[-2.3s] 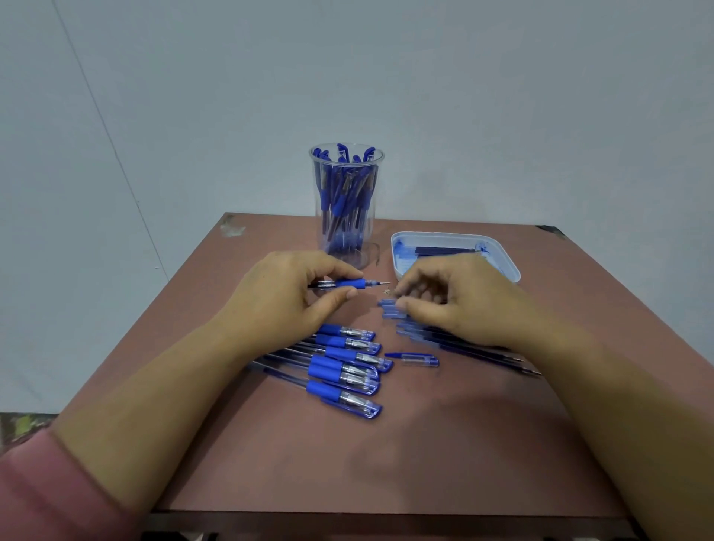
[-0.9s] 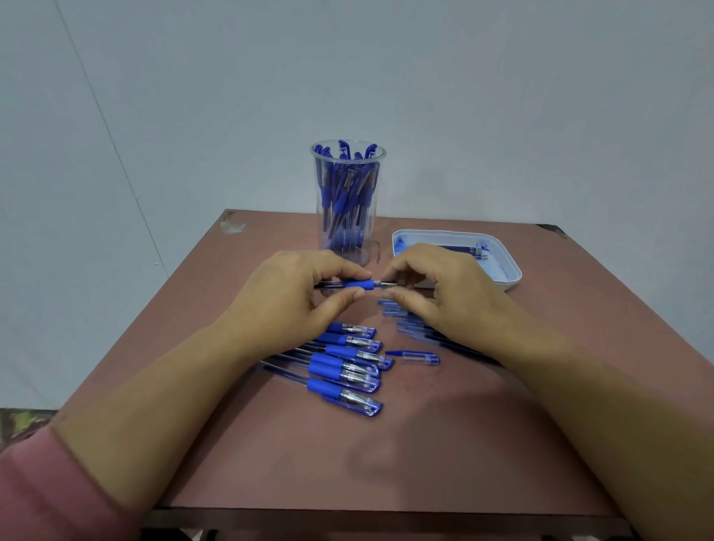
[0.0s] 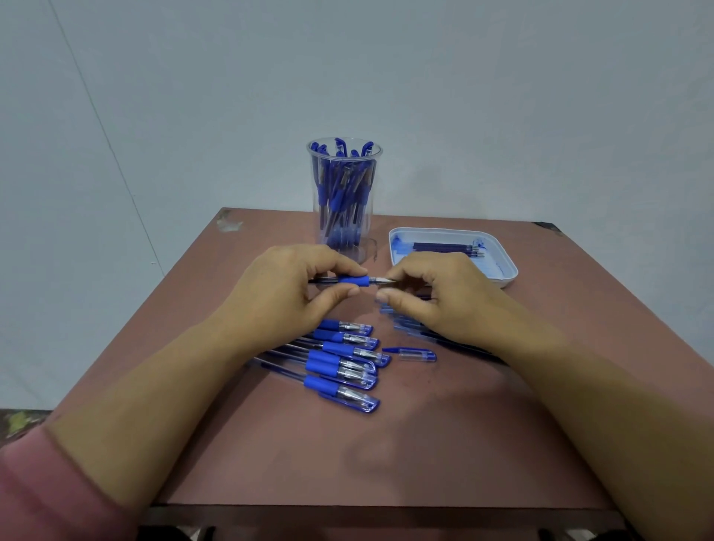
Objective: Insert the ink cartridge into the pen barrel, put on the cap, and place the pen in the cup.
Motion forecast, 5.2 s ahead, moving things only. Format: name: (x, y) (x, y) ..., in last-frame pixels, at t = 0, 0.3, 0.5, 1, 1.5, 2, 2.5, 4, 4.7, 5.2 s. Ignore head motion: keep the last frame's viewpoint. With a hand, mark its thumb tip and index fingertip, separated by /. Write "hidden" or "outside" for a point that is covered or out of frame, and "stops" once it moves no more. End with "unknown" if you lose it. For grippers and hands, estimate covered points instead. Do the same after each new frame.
blue gel pen with clear barrel: (328, 280) (325, 278) (324, 279) (333, 286) (336, 288) (395, 235) (410, 108) hidden hidden hidden
clear pen cap with blue clip: (413, 354) (413, 354) (405, 344) (398, 286) (398, 286) (451, 208) (469, 72) hidden hidden hidden
blue gel pen with clear barrel: (324, 323) (324, 323) (324, 323) (324, 323) (324, 323) (324, 323) (324, 323) (327, 289) (315, 270) (324, 283)
clear pen cap with blue clip: (356, 328) (356, 328) (356, 328) (356, 328) (356, 328) (356, 328) (356, 328) (378, 284) (411, 274) (379, 335)
silver cone pen tip: hidden hidden hidden hidden hidden hidden hidden hidden (356, 266) (375, 281)
left hand: (358, 285)/(366, 269) (355, 286)/(363, 269) (356, 286)/(363, 270) (361, 293)/(369, 274) (362, 296)/(370, 276) (364, 371)/(345, 291) (368, 378)/(353, 304) (357, 304)/(357, 274) (339, 274)/(353, 263) (351, 291)/(363, 268)
right hand: (375, 294)/(379, 289) (404, 359)/(397, 331) (398, 353)/(396, 338) (386, 295)/(384, 286) (375, 288)/(369, 279) (429, 220)/(432, 197) (450, 90)/(483, 67) (376, 284)/(377, 280) (417, 266)/(414, 264) (381, 328)/(379, 325)

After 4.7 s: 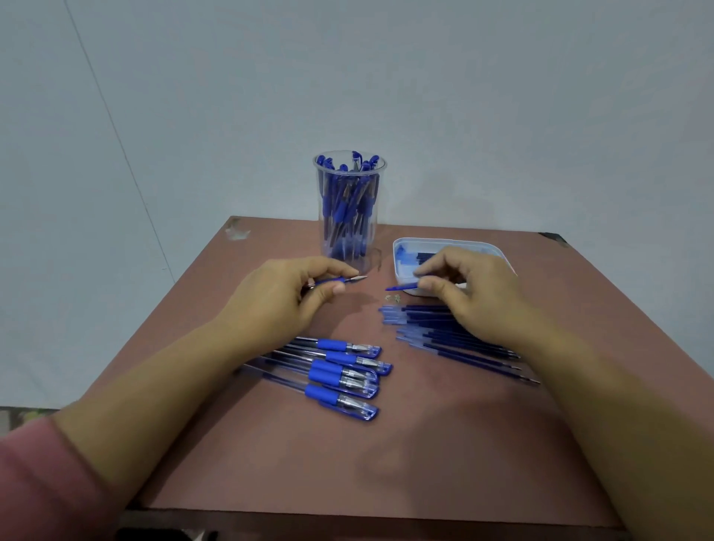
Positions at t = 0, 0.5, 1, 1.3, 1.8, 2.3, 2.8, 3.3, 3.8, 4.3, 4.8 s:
blue gel pen with clear barrel: (318, 282) (327, 294) (329, 297) (332, 298) (331, 295) (330, 294) (316, 284) (324, 290) (332, 293) (324, 288) (320, 285)
clear pen cap with blue clip: (413, 286) (380, 345) stops
silver cone pen tip: (358, 278) (377, 293) (379, 296) (379, 297) (375, 293) (378, 293) (380, 313) (373, 327) stops
blue ink cartridge: hidden hidden hidden hidden hidden hidden hidden hidden (382, 294) (413, 292) (431, 310)
left hand: (342, 285)/(356, 274) (353, 302)/(365, 279) (357, 302)/(368, 283) (359, 303)/(368, 283) (360, 301)/(370, 281) (355, 299)/(366, 281) (334, 287)/(343, 276) (346, 295)/(356, 281) (352, 298)/(362, 285) (344, 294)/(353, 281) (342, 290)/(349, 276)
right hand: (419, 278)/(416, 276) (382, 339)/(381, 335) (371, 306)/(372, 296) (371, 305)/(372, 296) (371, 293)/(368, 294) (374, 301)/(372, 292) (384, 309)/(373, 304) (377, 294)/(375, 278) (381, 302)/(370, 287) (410, 295)/(399, 289) (426, 310)/(416, 306)

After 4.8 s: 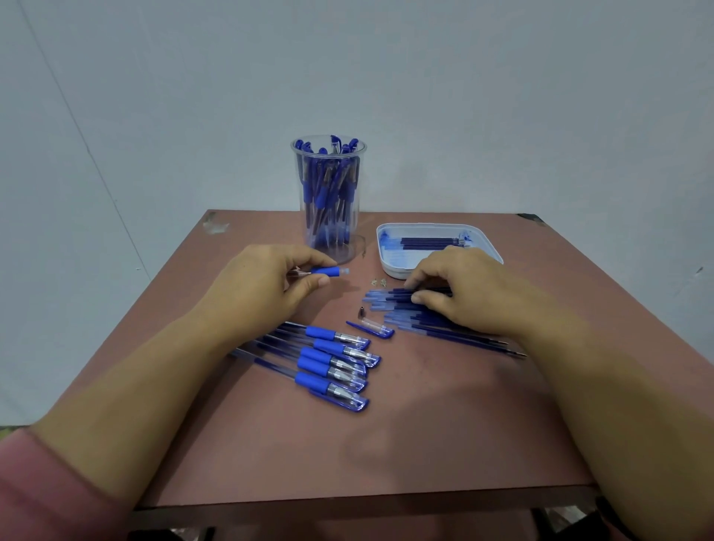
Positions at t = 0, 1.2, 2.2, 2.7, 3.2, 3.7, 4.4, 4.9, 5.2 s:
silver cone pen tip: (361, 312) (361, 312) (361, 312) (361, 312) (361, 312) (361, 312) (372, 258) (359, 270) (358, 268)
blue ink cartridge: hidden (424, 235) (393, 276) (371, 270) (333, 269) (313, 263) hidden hidden hidden
left hand: (327, 277)/(334, 263) (325, 274)/(333, 260) (329, 279)/(338, 265) (337, 279)/(345, 263) (336, 277)/(344, 260) (325, 267)/(333, 250) (329, 270)/(337, 253) (341, 276)/(348, 258) (338, 276)/(347, 257)
right hand: (413, 293)/(402, 289) (410, 238)/(407, 238) (385, 279)/(374, 274) (377, 278)/(368, 270) (372, 280)/(361, 255) (363, 308)/(347, 294) (376, 263)/(371, 255) (356, 271)/(354, 266) (356, 268)/(354, 261)

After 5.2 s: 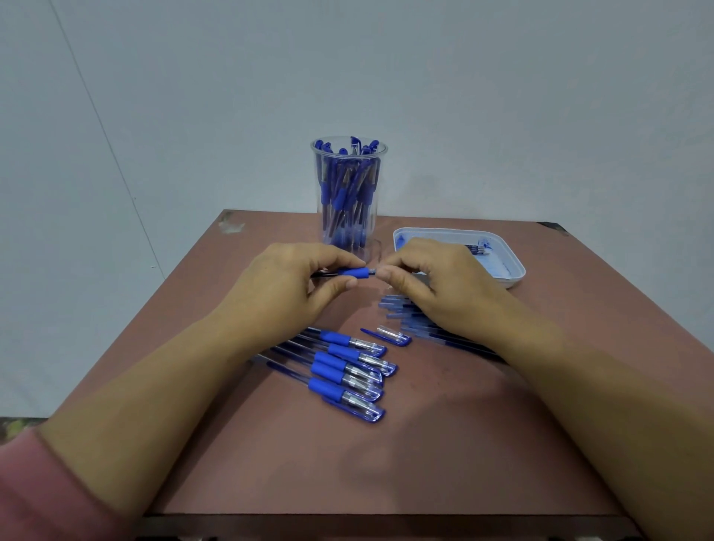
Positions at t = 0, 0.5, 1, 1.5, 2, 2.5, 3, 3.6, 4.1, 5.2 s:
blue gel pen with clear barrel: (330, 273) (330, 273) (331, 273) (320, 273) (320, 271) (334, 281) (384, 243) (402, 142) (354, 186) hidden
clear pen cap with blue clip: (388, 336) (388, 336) (388, 336) (388, 335) (404, 277) (389, 283) (433, 231) (461, 125) hidden hidden
blue gel pen with clear barrel: (320, 335) (320, 335) (320, 335) (320, 335) (320, 335) (320, 335) (320, 335) (320, 335) (320, 335) (333, 295)
clear pen cap with blue clip: (368, 347) (368, 347) (368, 347) (368, 347) (368, 347) (368, 347) (368, 347) (368, 347) (368, 347) (386, 291)
left hand: (356, 280)/(365, 260) (357, 279)/(364, 259) (356, 279)/(366, 261) (344, 278)/(352, 265) (346, 276)/(354, 261) (352, 287)/(364, 269) (371, 309)/(355, 248) (366, 359)/(363, 312) (367, 359)/(363, 313) (366, 302)/(366, 281)
right hand: (375, 272)/(372, 265) (377, 272)/(377, 267) (378, 280)/(376, 266) (383, 322)/(392, 312) (397, 281)/(402, 277) (376, 286)/(373, 279) (422, 230)/(419, 225) (450, 123)/(484, 103) (364, 139)/(356, 146) (382, 293)/(381, 288)

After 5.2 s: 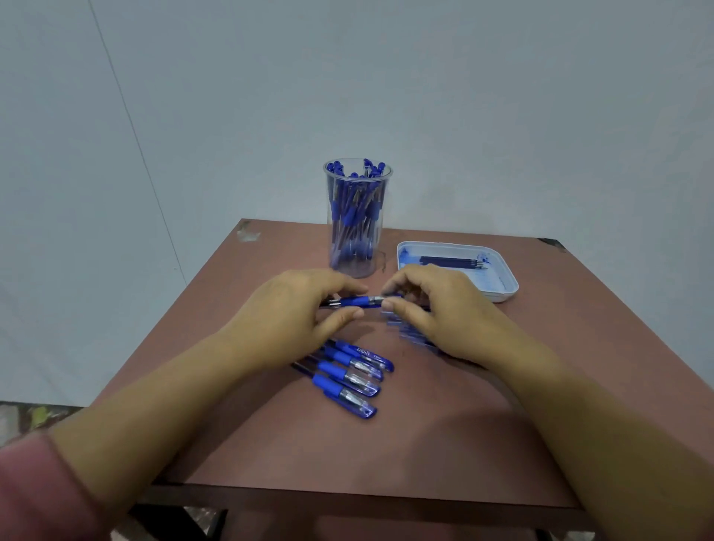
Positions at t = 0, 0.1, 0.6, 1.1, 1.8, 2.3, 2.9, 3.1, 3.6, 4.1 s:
blue gel pen with clear barrel: (338, 302) (341, 291) (346, 291) (328, 290) (329, 289) (335, 291) (335, 291) (334, 290) (335, 291) (329, 284)
clear pen cap with blue clip: (385, 301) (391, 289) (394, 291) (413, 283) (397, 351) stops
silver cone pen tip: hidden hidden hidden (366, 286) (377, 291) (380, 292) (378, 291) (379, 291) (382, 292) (392, 282)
left hand: (366, 310)/(367, 291) (370, 301)/(373, 282) (372, 290)/(390, 279) (350, 288)/(376, 276) (353, 293)/(365, 278) (359, 295)/(372, 280) (360, 294)/(372, 278) (358, 293)/(371, 277) (359, 295)/(371, 279) (354, 287)/(364, 271)
right hand: (381, 302)/(380, 298) (387, 292)/(386, 286) (392, 288)/(390, 283) (418, 279)/(416, 280) (395, 334)/(399, 332) (376, 299)/(375, 290) (376, 294)/(375, 292) (376, 289)/(373, 284) (374, 295)/(374, 291) (384, 290)/(382, 284)

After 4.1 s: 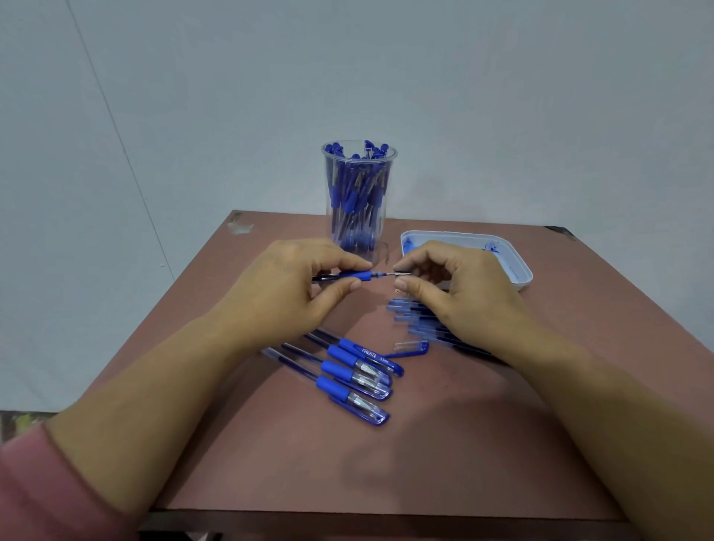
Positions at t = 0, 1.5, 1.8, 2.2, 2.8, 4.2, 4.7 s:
silver cone pen tip: (403, 273) (389, 331) stops
blue ink cartridge: hidden (387, 283) (399, 282) (418, 286) (458, 289) (442, 302) (442, 302)
blue ink cartridge: hidden hidden hidden hidden hidden (452, 252) (441, 273)
right hand: (393, 282)/(392, 275) (396, 291)/(388, 276) (417, 287)/(407, 274) (405, 291)/(398, 272) (430, 290)/(425, 288) (448, 250)/(445, 253) (430, 280)/(421, 273)

